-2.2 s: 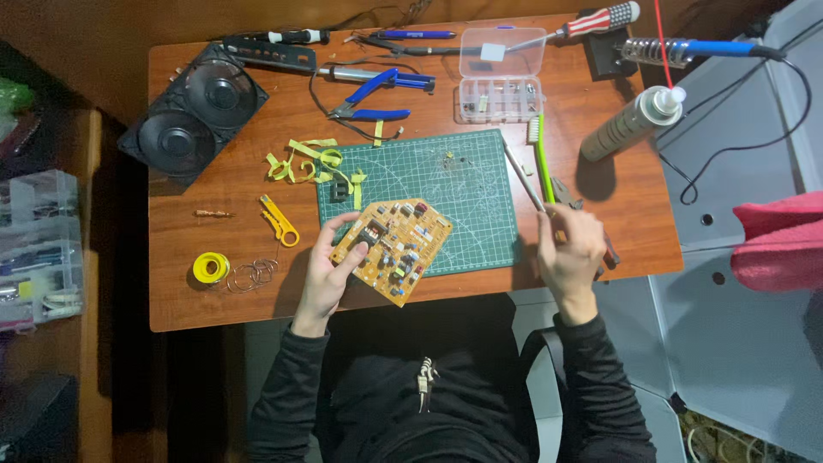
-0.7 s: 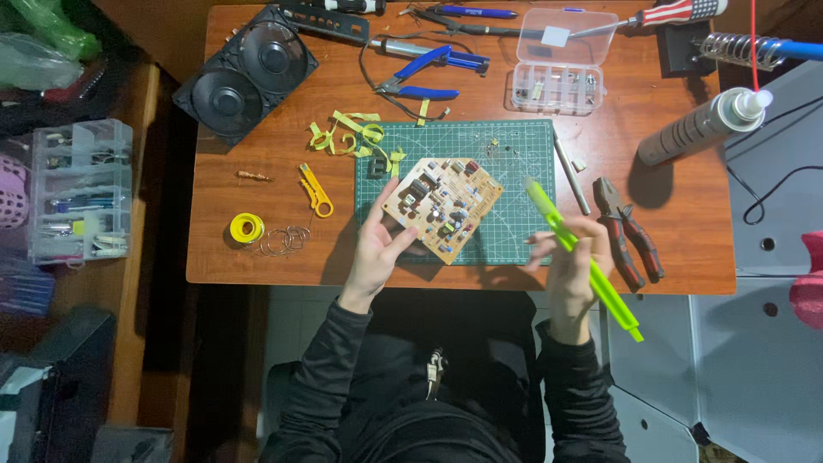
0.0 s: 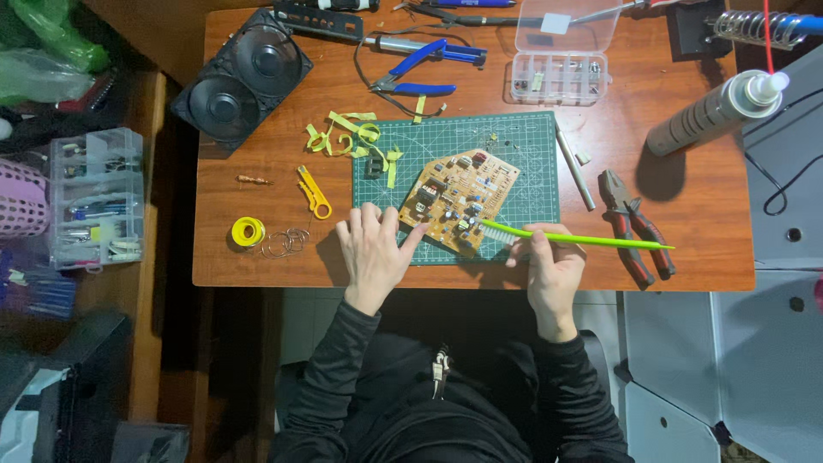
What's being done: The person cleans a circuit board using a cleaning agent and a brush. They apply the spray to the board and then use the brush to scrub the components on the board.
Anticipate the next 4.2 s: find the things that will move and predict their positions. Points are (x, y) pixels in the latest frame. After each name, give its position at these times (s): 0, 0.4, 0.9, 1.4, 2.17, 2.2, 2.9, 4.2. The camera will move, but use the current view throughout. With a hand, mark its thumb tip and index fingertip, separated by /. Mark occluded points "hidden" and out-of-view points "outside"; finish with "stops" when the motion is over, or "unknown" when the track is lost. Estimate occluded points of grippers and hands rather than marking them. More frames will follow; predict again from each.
yellow circuit board: (459, 201) (459, 201) (459, 201) (459, 201) (456, 194) (457, 194) (443, 198) (422, 180)
green brush: (576, 239) (557, 240) (547, 250) (576, 247) (533, 257) (533, 257) (591, 241) (568, 244)
left hand: (428, 227)/(390, 237) (482, 259)/(460, 235) (477, 274)/(468, 252) (419, 219)/(400, 191) (428, 204)/(418, 203) (426, 203)/(417, 202) (434, 223)/(409, 171) (414, 217)/(375, 171)
right hand: (538, 231)/(525, 225) (522, 238)/(507, 236) (511, 249)/(495, 251) (543, 236)/(535, 230) (512, 233)/(511, 214) (512, 234)/(510, 214) (569, 217)/(564, 211) (555, 228)/(529, 220)

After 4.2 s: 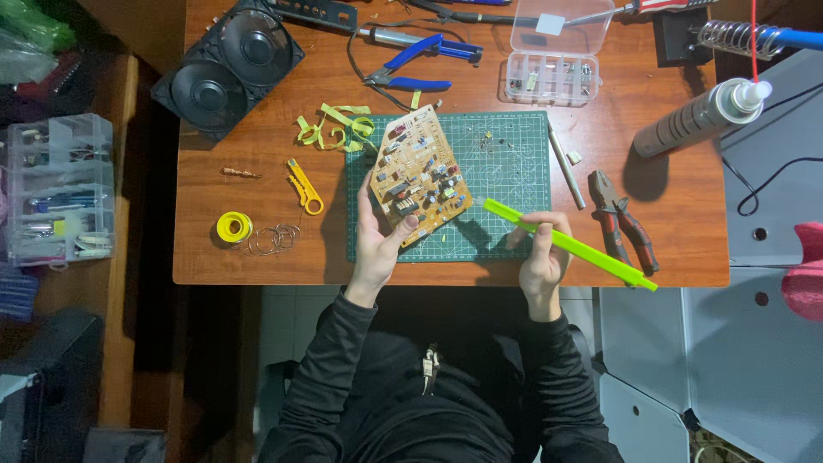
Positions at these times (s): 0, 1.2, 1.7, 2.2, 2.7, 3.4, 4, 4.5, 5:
yellow circuit board: (419, 177) (409, 175) (414, 175) (420, 175) (419, 174) (427, 182) (434, 189) stops
green brush: (568, 243) (510, 218) (495, 203) stops
spray can: (697, 121) (697, 121) (697, 121) (697, 121) (697, 121) (697, 121) (727, 92) (710, 102) (634, 173)
red spray straw: (754, 41) (754, 41) (754, 41) (754, 41) (754, 41) (754, 41) (718, 30) (712, 28) (622, 122)
left hand: (410, 215)/(370, 167) (403, 209)/(359, 166) (409, 219)/(361, 171) (422, 227)/(373, 178) (417, 225)/(368, 176) (416, 222)/(378, 174) (414, 227)/(379, 181) (412, 223)/(378, 175) (412, 222)/(378, 173)
right hand: (550, 226)/(523, 218) (520, 213)/(521, 183) (469, 217)/(470, 208) (443, 210)/(447, 211) (446, 208)/(449, 209) (541, 178)/(547, 177) (690, 97)/(738, 86) (672, 99)/(729, 93) (598, 176)/(643, 152)

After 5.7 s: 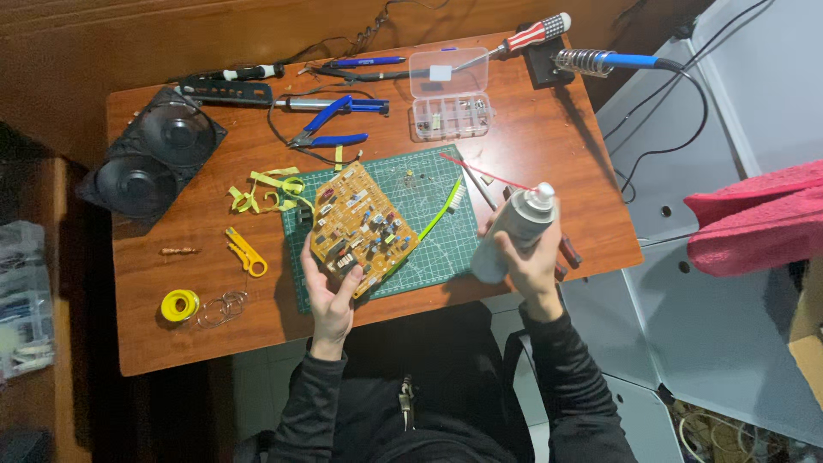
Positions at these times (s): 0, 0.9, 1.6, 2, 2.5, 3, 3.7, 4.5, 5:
yellow circuit board: (360, 230) (341, 244) (332, 239) (321, 235) (321, 232) (328, 229) stops
spray can: (513, 234) (437, 341) (473, 344) (454, 340) (455, 343) (459, 348) (456, 344) (462, 340) (471, 329)
red spray straw: (489, 174) (410, 292) (449, 268) (421, 264) (410, 280) (413, 283) (411, 277) (410, 274) (373, 419)
left hand: (354, 268)/(314, 231) (350, 269)/(310, 230) (352, 270)/(303, 233) (348, 270)/(298, 237) (349, 268)/(298, 236) (343, 269)/(288, 239) (348, 265)/(285, 236) stops
right hand: (488, 234)/(519, 196) (421, 350)/(443, 286) (463, 344)/(507, 283) (439, 343)/(472, 303) (436, 345)/(460, 311) (438, 347)/(466, 303) (431, 341)/(453, 301) (440, 335)/(460, 297) (445, 326)/(475, 283)

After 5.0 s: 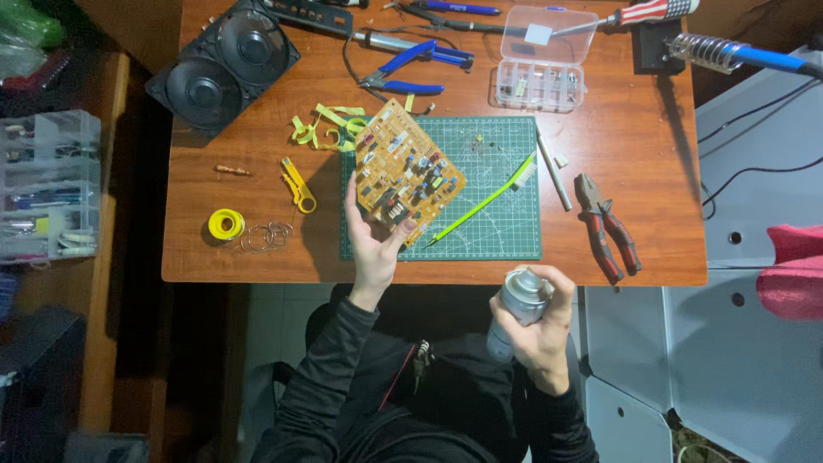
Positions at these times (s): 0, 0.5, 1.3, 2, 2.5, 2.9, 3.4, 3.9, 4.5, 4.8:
yellow circuit board: (405, 171) (413, 183) stops
spray can: (518, 313) (528, 323) (517, 333) (505, 338) (492, 334) (510, 322) (523, 344) (522, 346) (506, 312) (503, 304)
red spray straw: (397, 376) (397, 376) (416, 340) (436, 299) (455, 268) (457, 269) (507, 306) (520, 305) (495, 269) (489, 247)
left hand: (413, 220)/(351, 173) (397, 214)/(357, 178) (416, 360)/(407, 363) (392, 273)/(418, 288) (435, 257)/(457, 227) (457, 264)/(467, 263) (486, 306)/(501, 287) (494, 310)/(507, 289) (472, 261)/(494, 264) (471, 240)/(493, 243)
right hand: (488, 303)/(533, 267) (523, 321)/(575, 251) (509, 336)/(549, 251) (492, 347)/(486, 271) (463, 350)/(460, 295) (491, 334)/(499, 274) (530, 367)/(525, 278) (535, 369)/(524, 287) (477, 318)/(511, 253) (473, 307)/(497, 244)

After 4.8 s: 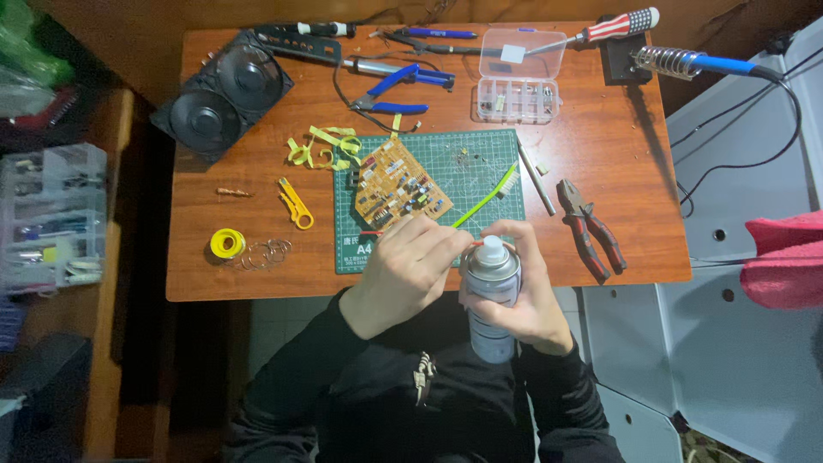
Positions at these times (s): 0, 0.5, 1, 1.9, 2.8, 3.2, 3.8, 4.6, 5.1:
spray can: (491, 300) (481, 287) (484, 279) (479, 262) (482, 274) (486, 272) (480, 283) (520, 272) (504, 269)
red spray straw: (472, 244) (467, 238) (461, 231) (452, 234) (463, 229) (463, 227) (467, 238) (490, 223) (476, 210)
left hand: (457, 239)/(476, 241) (446, 220)/(469, 218) (464, 225)/(467, 225) (460, 233)/(463, 234) (470, 230)/(470, 230) (460, 225)/(461, 217) (456, 240)/(472, 235) (367, 227)/(347, 202) (386, 208)/(352, 185)
right hand: (463, 305)/(482, 243) (458, 285)/(474, 222) (463, 288)/(478, 229) (455, 271)/(481, 223) (468, 273)/(503, 221) (464, 273)/(491, 223) (456, 272)/(481, 229) (493, 256)/(540, 218) (493, 253)/(534, 216)

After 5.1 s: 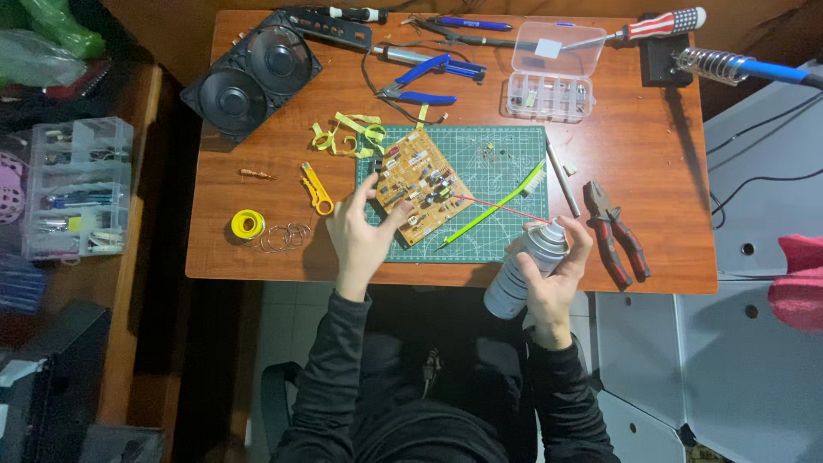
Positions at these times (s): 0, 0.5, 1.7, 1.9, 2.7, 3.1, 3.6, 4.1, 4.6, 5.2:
yellow circuit board: (419, 188) (429, 182) (429, 147) (429, 147) (426, 148) (423, 147) (419, 142) (420, 146) (426, 156) (423, 170)
spray can: (525, 270) (532, 282) (529, 273) (528, 272) (528, 272) (529, 275) (620, 247) (681, 175) (664, 176) (661, 175)
red spray straw: (500, 208) (506, 214) (496, 211) (495, 212) (494, 210) (495, 214) (596, 158) (706, 97) (681, 104) (680, 103)
left hand: (408, 201)/(375, 175) (410, 197)/(386, 169) (409, 180)/(380, 149) (410, 179)/(381, 148) (405, 180)/(374, 150) (403, 180)/(371, 150) (407, 190)/(375, 159) (403, 181)/(372, 153) (406, 188)/(374, 164) (406, 192)/(378, 165)
right hand: (514, 253)/(560, 219) (523, 264)/(570, 225) (509, 257)/(545, 231) (507, 257)/(543, 231) (506, 256)/(541, 234) (508, 261)/(544, 236) (613, 226)/(677, 214) (677, 157)/(760, 131) (651, 164)/(740, 132) (513, 204)/(504, 196)

